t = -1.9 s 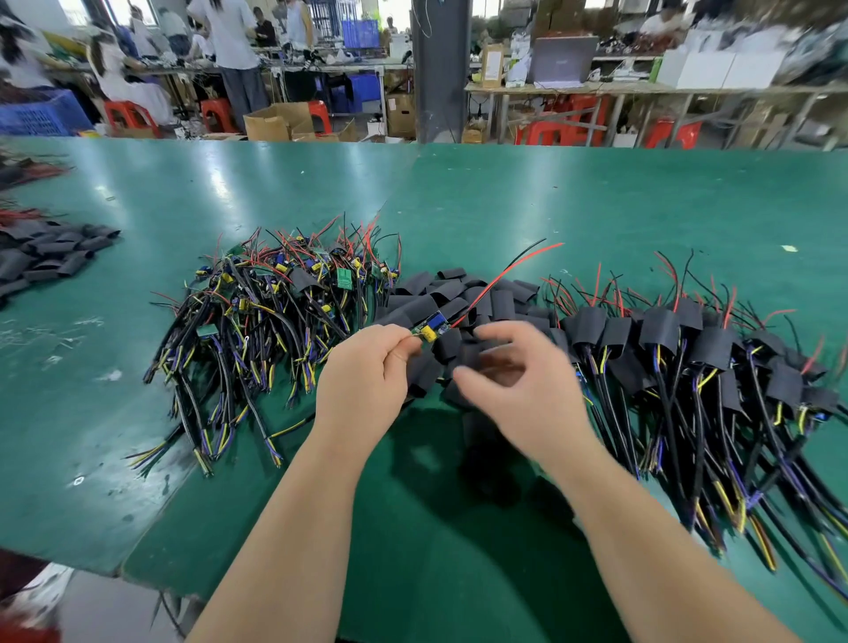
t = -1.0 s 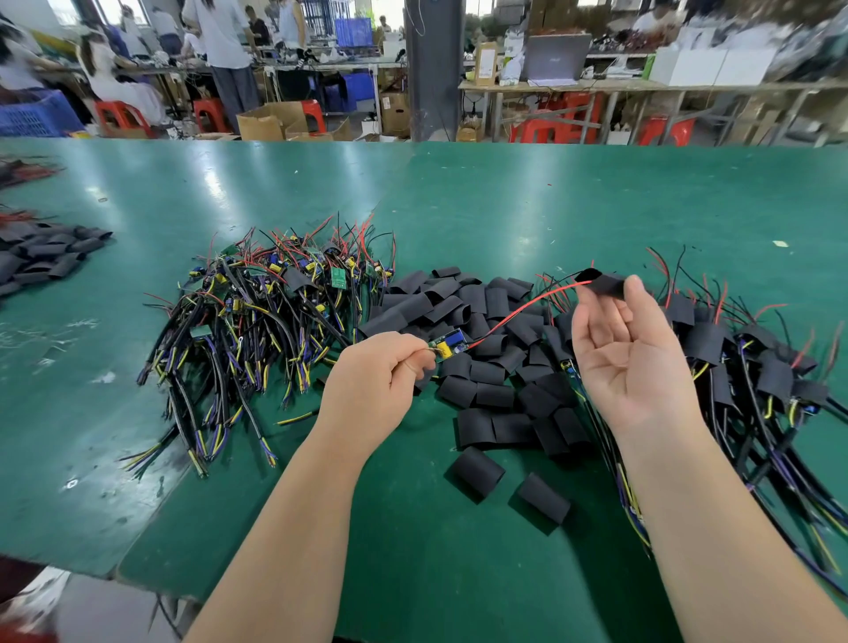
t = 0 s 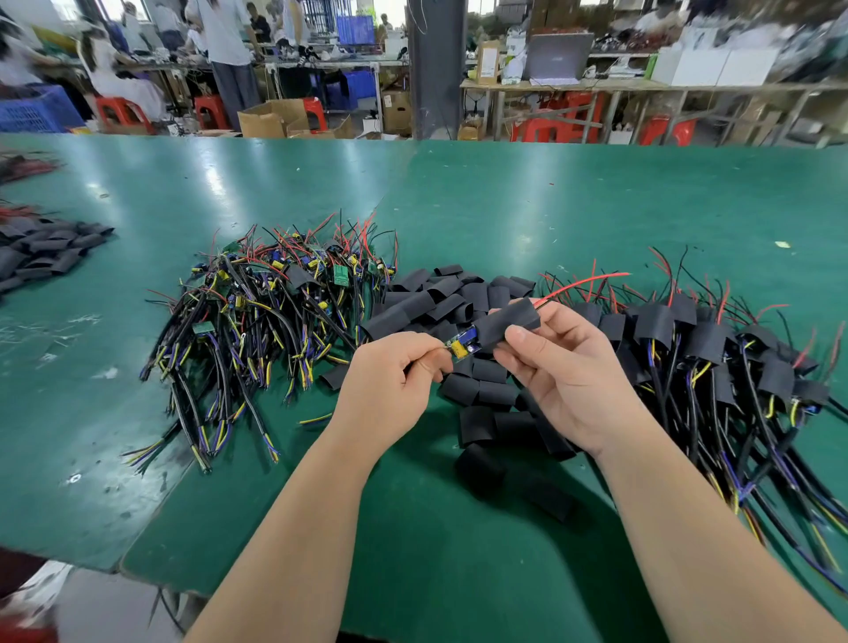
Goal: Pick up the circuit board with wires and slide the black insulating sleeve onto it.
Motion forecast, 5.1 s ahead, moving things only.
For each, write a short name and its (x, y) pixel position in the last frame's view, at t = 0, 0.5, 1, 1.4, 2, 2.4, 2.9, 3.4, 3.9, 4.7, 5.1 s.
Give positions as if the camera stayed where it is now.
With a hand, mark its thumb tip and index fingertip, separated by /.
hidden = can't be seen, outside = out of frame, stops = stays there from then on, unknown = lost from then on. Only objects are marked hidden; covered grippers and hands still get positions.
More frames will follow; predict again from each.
circuit board with wires: (464, 343) (468, 355) (463, 347) (470, 345) (474, 347) (603, 275) (619, 292) (634, 308) (649, 324) stops
black insulating sleeve: (506, 325) (495, 339) (491, 337) (478, 345) (481, 345) (604, 271) (620, 288) (634, 305) (648, 322) stops
circuit board with wires: hidden hidden hidden hidden hidden hidden hidden hidden (440, 208) (481, 349) (445, 312)
left hand: (438, 348)/(449, 365) (444, 356)/(452, 373) (444, 341)/(451, 374) (433, 334)/(436, 369) (449, 347)/(442, 284) (373, 320)/(381, 315) (323, 334)/(324, 327) (316, 333)/(314, 344) (385, 314)/(412, 311) (462, 361)/(476, 353) (437, 330)/(441, 337)
right hand: (512, 337)/(518, 318) (499, 350)/(494, 327) (499, 348)/(494, 327) (483, 364)/(483, 333) (477, 360)/(473, 302) (613, 283)/(635, 290) (630, 315)/(626, 300) (610, 319)/(604, 308) (534, 334)/(520, 313) (484, 350)/(484, 343) (484, 375)/(474, 356)

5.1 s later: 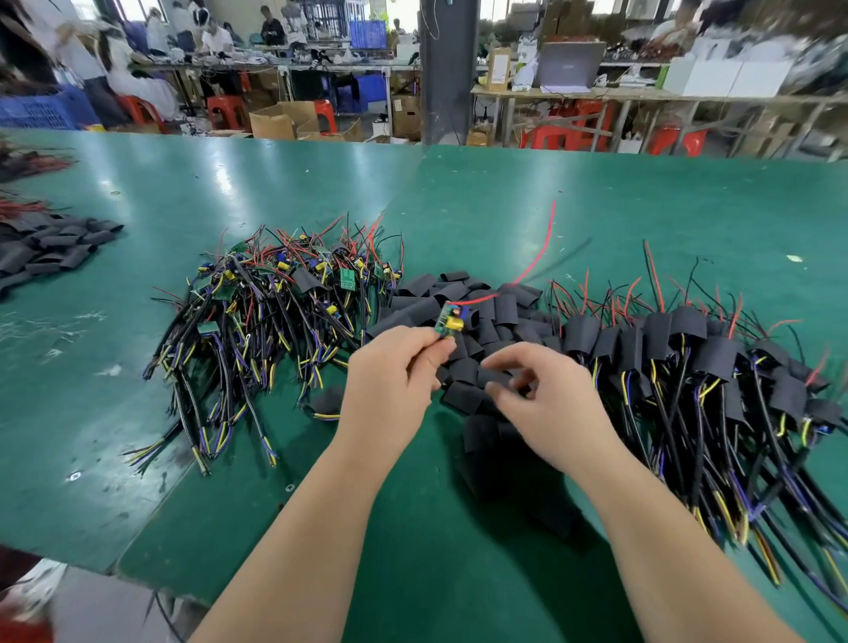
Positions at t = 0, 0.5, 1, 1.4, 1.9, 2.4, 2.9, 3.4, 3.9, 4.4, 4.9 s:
circuit board with wires: (450, 320) (398, 299) (399, 321) (401, 326) (408, 330) (416, 332) (443, 356) (467, 354) (465, 353) (471, 359) (479, 372)
black insulating sleeve: hidden hidden hidden (430, 394) (448, 387) (506, 357) (530, 347) (497, 364) (487, 358) (549, 313) (518, 338)
left hand: (442, 338)/(446, 345) (391, 315)/(400, 333) (392, 333)/(398, 355) (389, 337)/(402, 348) (394, 340)/(410, 357) (399, 343)/(415, 363) (422, 357)/(425, 390) (466, 350)/(474, 361) (451, 353)/(461, 359) (461, 357)/(470, 371) (463, 372)/(475, 382)
right hand: (488, 385)/(479, 365) (398, 440)/(381, 393) (401, 407)/(406, 391) (426, 406)/(412, 368) (437, 398)/(420, 353) (501, 334)/(513, 340) (529, 323)/(513, 309) (501, 343)/(498, 319) (480, 347)/(482, 331) (563, 310)/(563, 304) (524, 331)/(521, 297)

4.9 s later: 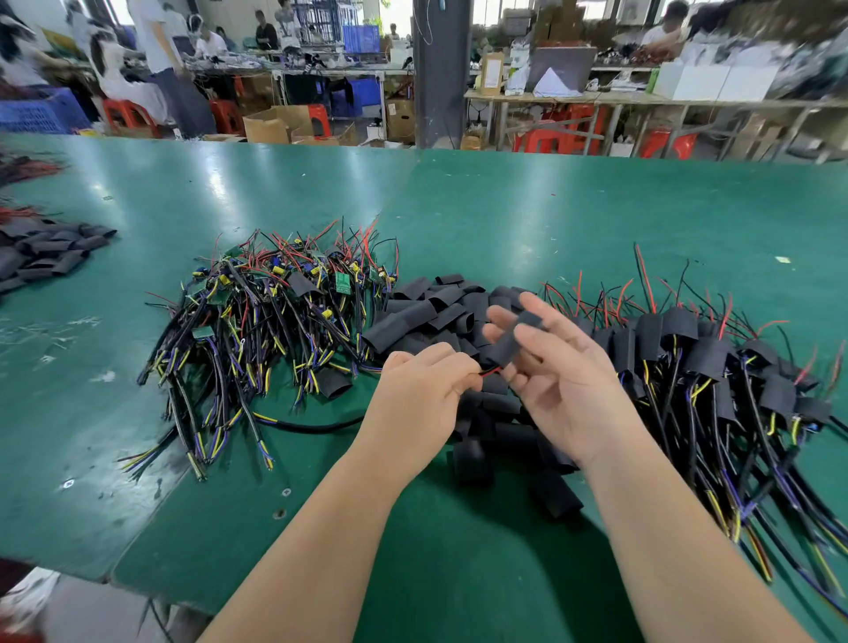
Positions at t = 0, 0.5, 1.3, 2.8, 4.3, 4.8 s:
circuit board with wires: (474, 374) (457, 337) (482, 355) (494, 351) hidden (647, 341)
black insulating sleeve: (513, 339) (570, 321) (518, 330) (510, 347) hidden (647, 338)
left hand: (459, 374)/(471, 384) (456, 369)/(442, 356) (466, 366)/(469, 409) (475, 361)/(469, 369) (309, 352)/(302, 324) (291, 334)/(271, 318)
right hand: (519, 333)/(516, 300) (547, 314)/(549, 302) (516, 335)/(513, 322) (512, 322)/(493, 336) (583, 336)/(572, 319) (564, 342)/(550, 332)

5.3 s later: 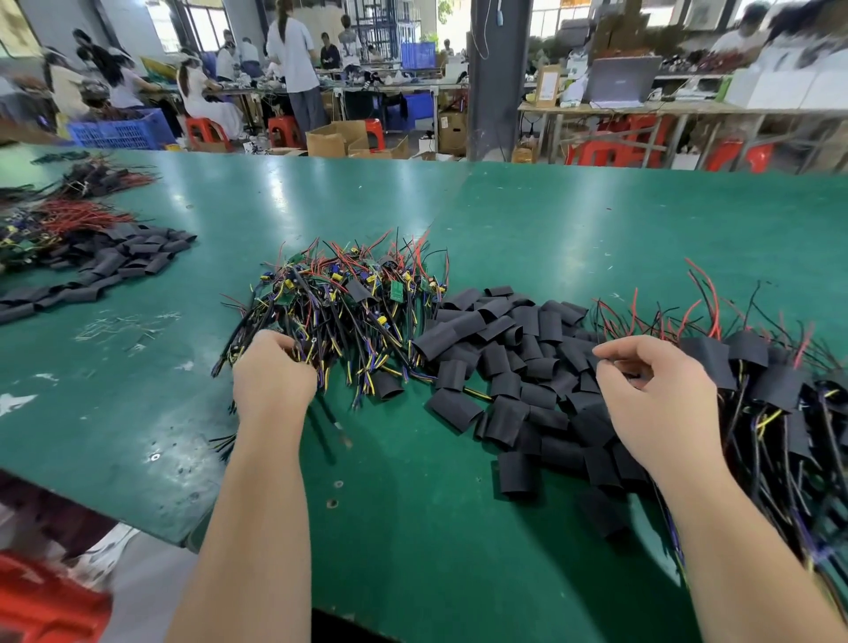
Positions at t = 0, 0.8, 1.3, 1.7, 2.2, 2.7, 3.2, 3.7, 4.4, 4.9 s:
circuit board with wires: (286, 294) (577, 341) (535, 359) (473, 332) (469, 328) (470, 328) (475, 335) (475, 334) (515, 343) (528, 357)
black insulating sleeve: hidden hidden hidden hidden (467, 430) (556, 364) (665, 324) (659, 325) (562, 346) (573, 351)
left hand: (291, 369)/(292, 342) (469, 359)/(496, 356) (504, 361)/(512, 352) (447, 340)/(453, 340) (439, 333)/(446, 327) (436, 332)/(441, 328) (442, 333)/(447, 329) (440, 331)/(447, 329) (485, 346)/(488, 344) (499, 354)/(499, 354)
right hand: (608, 365)/(590, 353) (573, 351)/(559, 324) (535, 366)/(544, 339) (513, 393)/(511, 372) (456, 437)/(468, 412) (537, 384)/(557, 328) (686, 320)/(683, 330) (683, 318)/(666, 330) (563, 354)/(560, 341) (575, 352)/(564, 337)

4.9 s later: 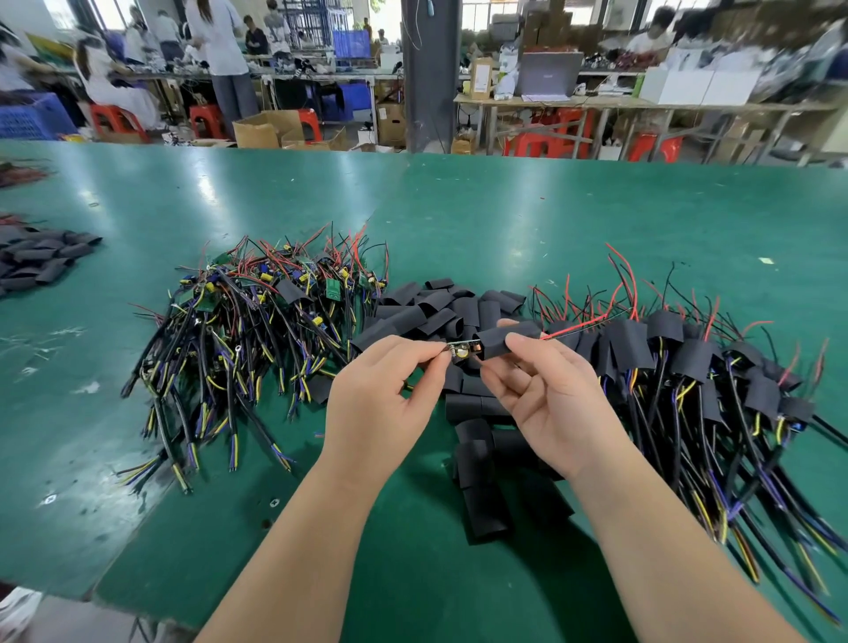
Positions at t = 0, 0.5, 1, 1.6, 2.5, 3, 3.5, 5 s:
circuit board with wires: (465, 349) (465, 360) (610, 294) (566, 345) stops
black insulating sleeve: (509, 339) (473, 357) (610, 290) (566, 342) stops
circuit board with wires: hidden hidden hidden hidden (565, 297) (538, 345) (517, 365) (439, 329)
left hand: (436, 348)/(437, 348) (435, 369)/(438, 368) (367, 337)/(368, 344) (314, 327)/(324, 324) (385, 337)/(393, 352) (433, 345)/(435, 334) (470, 377)/(468, 374) (439, 363)/(413, 368)
right hand: (510, 341)/(499, 326) (464, 362)/(467, 344) (613, 291)/(663, 257) (535, 380)/(536, 365) (500, 359)/(507, 301) (503, 334)/(505, 341) (481, 347)/(486, 376) (451, 384)/(460, 342)

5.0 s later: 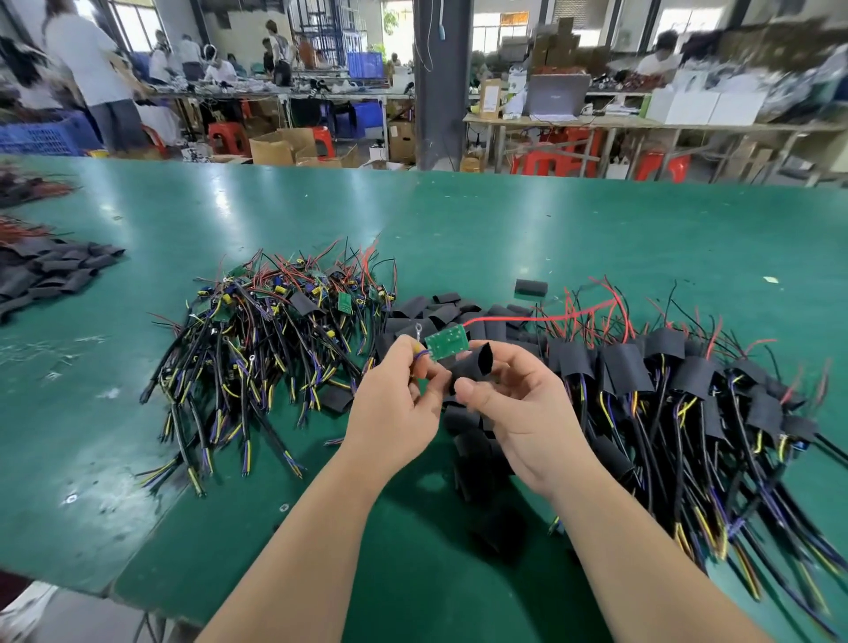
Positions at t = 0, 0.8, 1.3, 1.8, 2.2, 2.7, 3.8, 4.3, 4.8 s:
circuit board with wires: (447, 342) (476, 373) (473, 367) (467, 374) (445, 353) (433, 345) (460, 367) (466, 372) (478, 378)
black insulating sleeve: (472, 363) (491, 392) (486, 390) (505, 379) (555, 347) (620, 315) (510, 361) (497, 370) (486, 377)
left hand: (446, 375)/(421, 379) (464, 386)/(452, 390) (448, 365)/(454, 394) (447, 363)/(456, 370) (416, 353)/(430, 361) (403, 343)/(421, 360) (429, 355)/(446, 373) (440, 363)/(454, 395) (448, 370)/(439, 368)
right hand: (457, 396)/(466, 355) (486, 363)/(474, 355) (484, 361)/(470, 354) (478, 371)/(470, 349) (536, 349)/(540, 327) (619, 319)/(629, 304) (505, 372)/(505, 345) (498, 383)/(496, 353) (480, 396)/(478, 368)

